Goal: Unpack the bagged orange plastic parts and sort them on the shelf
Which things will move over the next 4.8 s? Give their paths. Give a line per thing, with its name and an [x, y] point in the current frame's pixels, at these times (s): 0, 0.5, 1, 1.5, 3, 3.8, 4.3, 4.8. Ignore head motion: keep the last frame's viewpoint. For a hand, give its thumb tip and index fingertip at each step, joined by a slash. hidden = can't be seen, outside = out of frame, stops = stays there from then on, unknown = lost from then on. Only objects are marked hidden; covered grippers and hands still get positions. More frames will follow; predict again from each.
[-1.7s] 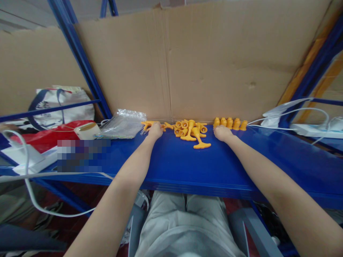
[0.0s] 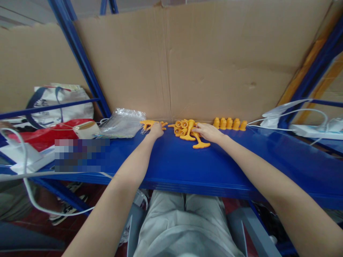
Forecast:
orange T-handle corkscrew: [200, 143] [182, 136] [185, 130] [184, 129] [185, 128] [178, 127] [175, 125] [174, 119]
orange corkscrew cap: [196, 133] [194, 132] [192, 130] [192, 128] [191, 129] [208, 127] [218, 126] [218, 125]
left hand: [160, 131]/[163, 127] [173, 119]/[176, 119] [186, 130]/[184, 132] [186, 129]/[183, 132] [186, 131]/[185, 132] [181, 126]/[178, 128] [178, 124]/[175, 126] [172, 120]/[174, 120]
right hand: [197, 132]/[192, 131] [195, 134]/[195, 131] [193, 133]/[192, 127] [194, 131]/[193, 126] [190, 132]/[189, 129] [204, 125]/[202, 124] [216, 128]/[219, 126] [213, 130]/[212, 129]

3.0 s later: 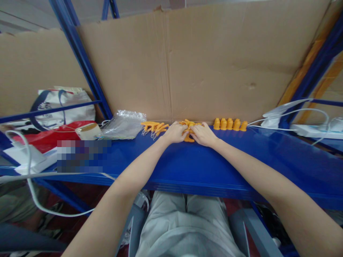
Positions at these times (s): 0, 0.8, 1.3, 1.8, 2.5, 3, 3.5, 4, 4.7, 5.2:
orange T-handle corkscrew: [185, 129] [178, 128] [175, 126] [175, 120] [161, 124] [161, 125] [159, 127] stops
orange corkscrew cap: [191, 130] [209, 128] [218, 127] stops
orange T-handle corkscrew: hidden hidden hidden hidden hidden hidden hidden [179, 129] [186, 121] [183, 117]
left hand: [186, 131]/[186, 133] [181, 127]/[179, 129] [178, 125]/[176, 127] [173, 121]/[174, 121] [160, 127]/[163, 128] [160, 130]/[162, 128] [171, 129]/[175, 129] [178, 128]/[180, 130] [184, 122]/[184, 122] [192, 129]/[193, 129]
right hand: [190, 133]/[190, 130] [204, 126]/[203, 125] [216, 128]/[220, 127] [214, 131]/[213, 129] [210, 132]/[211, 131] [210, 132]/[211, 131] [210, 132]/[211, 131] [210, 131]/[211, 131] [201, 124]/[201, 128] [190, 122]/[187, 123]

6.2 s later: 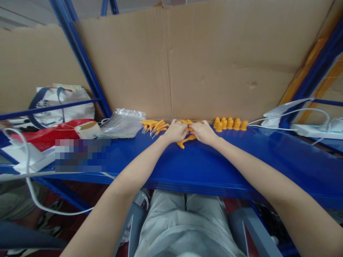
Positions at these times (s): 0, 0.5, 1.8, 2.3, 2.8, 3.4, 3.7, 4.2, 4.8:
orange corkscrew cap: [191, 128] [191, 129] [192, 129] [192, 128] [193, 129] [193, 128] [192, 129] [199, 126] [199, 125]
right hand: [191, 131]/[189, 130] [190, 130]/[189, 128] [191, 131]/[190, 129] [192, 130]/[191, 128] [193, 129]/[191, 128] [191, 130]/[191, 129] [192, 130]/[191, 129] [199, 127]/[197, 126] [199, 126]/[199, 125]

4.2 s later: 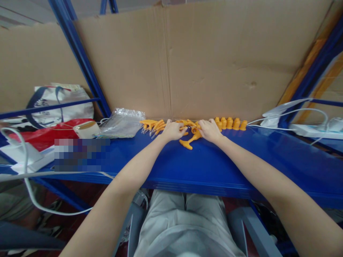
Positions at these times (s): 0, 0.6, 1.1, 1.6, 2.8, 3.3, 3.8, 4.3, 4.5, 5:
orange T-handle corkscrew: [184, 129] [184, 130] [184, 130] [184, 130] [184, 130] [183, 130] [183, 129] [169, 118] [165, 119] [165, 120]
orange corkscrew cap: [199, 126] [199, 125] [203, 126] [219, 125] [226, 126] [225, 126] stops
left hand: [185, 128]/[182, 132] [186, 130]/[182, 132] [186, 130]/[182, 132] [186, 129]/[183, 132] [186, 129]/[182, 132] [186, 129]/[182, 132] [185, 128]/[182, 130] [169, 120]/[172, 120] [166, 120]/[169, 119] [163, 125]/[167, 122]
right hand: [199, 127]/[197, 125] [199, 126]/[199, 125] [202, 126]/[204, 125] [217, 127]/[218, 121] [225, 130]/[228, 126] [221, 130]/[224, 127] unknown

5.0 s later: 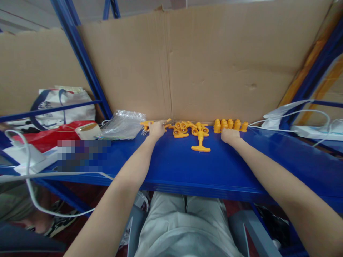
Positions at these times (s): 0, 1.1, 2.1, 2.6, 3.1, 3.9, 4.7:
orange T-handle corkscrew: [166, 122] [158, 127] stops
orange T-handle corkscrew: hidden [174, 129] [175, 117] [197, 120] [186, 115] [189, 125] [190, 125]
orange corkscrew cap: hidden [177, 127] [170, 115] [194, 123] [196, 124] [199, 131] [198, 129]
left hand: [163, 126]/[167, 123] [174, 131]/[173, 132] [165, 114]/[168, 115] [189, 120]/[189, 123] [191, 125]/[194, 121] [190, 133]/[191, 135] [191, 130]/[190, 133]
right hand: [222, 132]/[222, 120] [222, 132]/[221, 124] [221, 130]/[220, 124] [196, 121]/[194, 131] [195, 124]/[197, 127] [195, 134]/[194, 135] [197, 132]/[194, 125]

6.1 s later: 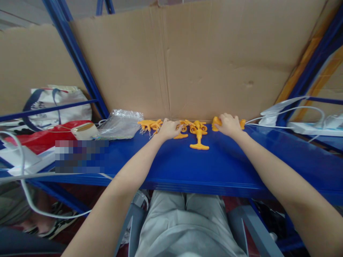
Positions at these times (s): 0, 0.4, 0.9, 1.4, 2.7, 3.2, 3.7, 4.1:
orange T-handle corkscrew: [178, 126] [178, 126] [177, 124] [169, 112] [158, 126] stops
orange corkscrew cap: [217, 121] [232, 126] [229, 125] [229, 123] [229, 123] [229, 123] [229, 123] hidden
capped orange corkscrew: [181, 134] [181, 134] [181, 134] [181, 134] [180, 133] [176, 134] [175, 128] [180, 116]
left hand: [182, 125]/[179, 129] [181, 126]/[178, 129] [180, 124]/[179, 124] [169, 122]/[176, 120] [174, 131]/[180, 132] [177, 133]/[176, 135] [173, 131]/[175, 125] [173, 121]/[179, 115]
right hand: [215, 123]/[218, 121] [230, 130]/[234, 128] [228, 130]/[228, 123] [225, 130]/[225, 127] [224, 130]/[223, 127] [224, 129]/[224, 128] [225, 129]/[223, 128] [220, 122]/[219, 123]

